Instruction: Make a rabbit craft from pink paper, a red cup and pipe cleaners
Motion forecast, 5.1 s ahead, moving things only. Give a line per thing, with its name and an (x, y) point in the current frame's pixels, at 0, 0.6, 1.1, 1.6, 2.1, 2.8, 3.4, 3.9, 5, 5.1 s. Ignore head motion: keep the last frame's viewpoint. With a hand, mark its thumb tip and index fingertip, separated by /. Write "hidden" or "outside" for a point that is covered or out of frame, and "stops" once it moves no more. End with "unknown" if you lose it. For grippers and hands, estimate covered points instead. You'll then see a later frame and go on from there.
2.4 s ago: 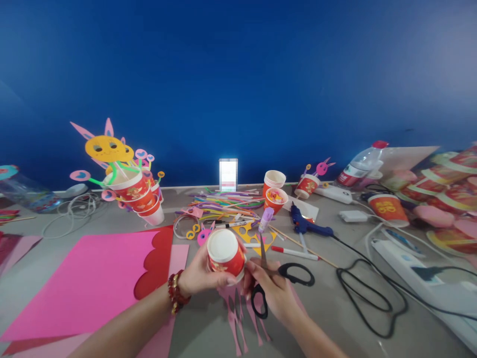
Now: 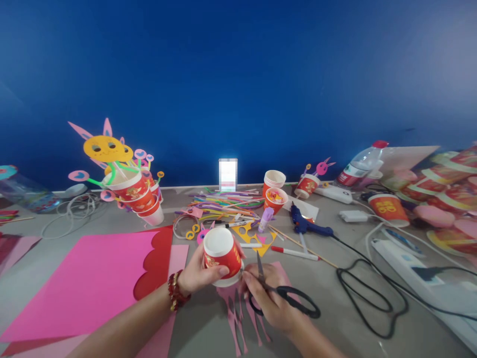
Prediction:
red paper cup: (222, 256) (222, 258) (222, 257) (223, 252) (223, 253) (222, 249) (225, 248) (230, 254) (212, 253) (213, 253)
black-handled scissors: (267, 274) (267, 273) (262, 269) (263, 269) (262, 276) (274, 282) (273, 281) (276, 275) (263, 275) (263, 281)
left hand: (230, 271)/(238, 250) (234, 277)/(231, 244) (234, 273)/(230, 243) (230, 263)/(229, 236) (230, 261)/(232, 240) (221, 248)/(235, 242) (222, 238)/(237, 242) (225, 238)/(230, 228) (208, 241)/(218, 232) (212, 244)/(220, 234)

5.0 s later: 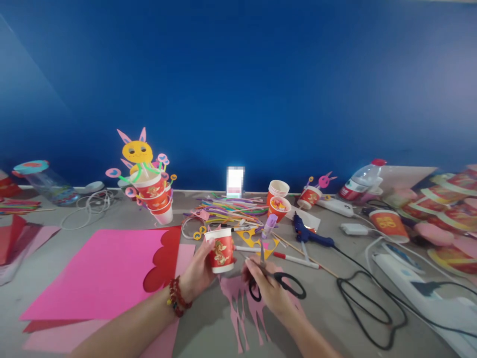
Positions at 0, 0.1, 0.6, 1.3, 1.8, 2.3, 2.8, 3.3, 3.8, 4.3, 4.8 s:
red paper cup: (221, 251) (221, 251) (227, 246) (227, 235) (235, 245) (238, 252) (239, 259) (238, 262) (240, 261) (226, 234) (230, 240)
black-handled scissors: (267, 274) (266, 279) (262, 288) (261, 288) (270, 292) (271, 296) (271, 299) (271, 302) (270, 298) (268, 285) (264, 282)
left hand: (218, 239)/(225, 233) (222, 241)/(227, 235) (229, 236)/(237, 239) (228, 232)/(232, 226) (236, 261)/(233, 228) (235, 273)/(236, 233) (238, 279)/(243, 240) (239, 281)/(244, 248) (242, 277)/(245, 244) (223, 227)/(230, 225) (226, 231)/(237, 230)
right hand: (249, 261)/(246, 279) (247, 264)/(245, 284) (243, 276)/(232, 285) (243, 277)/(245, 297) (248, 277)/(245, 294) (248, 282)/(247, 300) (250, 285)/(242, 301) (249, 286)/(244, 304) (246, 281)/(242, 298) (250, 270)/(243, 281) (247, 266)/(244, 280)

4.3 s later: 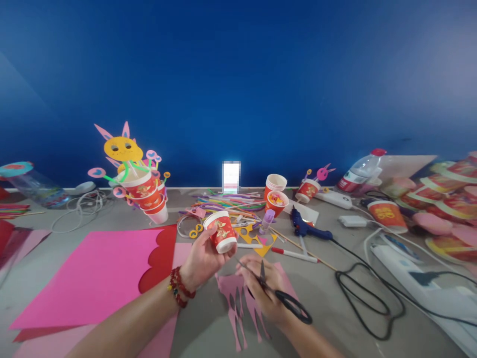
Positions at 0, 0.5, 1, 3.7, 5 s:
red paper cup: (221, 232) (226, 239) (225, 238) (228, 242) (233, 241)
left hand: (218, 225)/(226, 223) (221, 229)/(233, 227) (221, 229)/(234, 230) (228, 237)/(239, 243) (232, 240)/(243, 242)

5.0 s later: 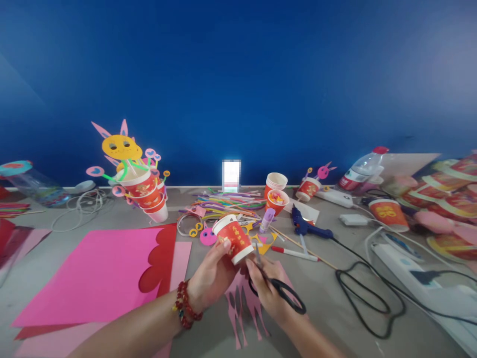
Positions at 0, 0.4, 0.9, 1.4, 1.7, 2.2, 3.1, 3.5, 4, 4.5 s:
black-handled scissors: (266, 277) (269, 275) (266, 277) (268, 273) (262, 278) (259, 270) (263, 278) (261, 283) (258, 288) (262, 281)
left hand: (232, 239)/(243, 241) (236, 245)/(244, 250) (235, 240)/(243, 245) (236, 242)/(245, 256) (232, 238)/(247, 246) (228, 235)/(248, 240) (234, 235)/(248, 249) (235, 237)/(242, 246) (237, 239)/(242, 244) (227, 236)/(236, 236)
right hand: (251, 260)/(247, 276) (253, 259)/(249, 274) (250, 262)/(246, 276) (253, 255)/(243, 273) (248, 264)/(240, 280) (248, 252)/(240, 277) (248, 272)/(238, 270) (245, 267)/(242, 279) (247, 269)/(240, 276) (249, 266)/(249, 283)

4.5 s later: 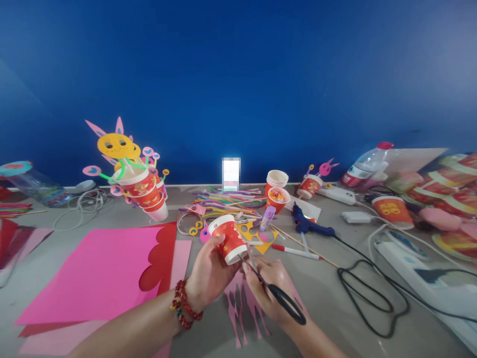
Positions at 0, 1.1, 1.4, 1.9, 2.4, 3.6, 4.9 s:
red paper cup: (228, 240) (246, 256) (248, 259) (246, 257) (227, 254) (217, 264) (222, 271)
black-handled scissors: (262, 279) (277, 264) (281, 260) (280, 259) (269, 255) hidden hidden
left hand: (226, 235)/(235, 235) (246, 269)/(247, 234) (242, 272)/(250, 236) (239, 252)/(244, 231) (216, 245)/(224, 237) (208, 255)/(215, 244) (214, 264)/(219, 250)

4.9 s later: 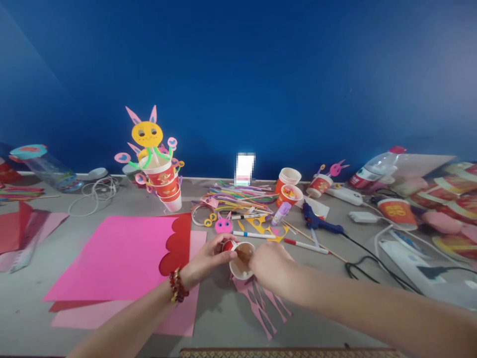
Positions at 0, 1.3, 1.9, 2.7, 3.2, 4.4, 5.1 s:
red paper cup: (241, 261) (241, 239) (224, 242) (225, 243) (217, 245) stops
left hand: (237, 253)/(239, 241) (231, 252)/(236, 228) (225, 245)/(228, 229) (225, 261)/(225, 230) (197, 250)/(211, 226) (227, 190)/(228, 184) (230, 214)/(232, 219)
right hand: (268, 273)/(264, 277) (239, 258)/(238, 236) (243, 256)/(242, 244) (252, 239)/(251, 248) (252, 239)/(251, 247) (244, 255)/(244, 259) (267, 230)/(262, 222)

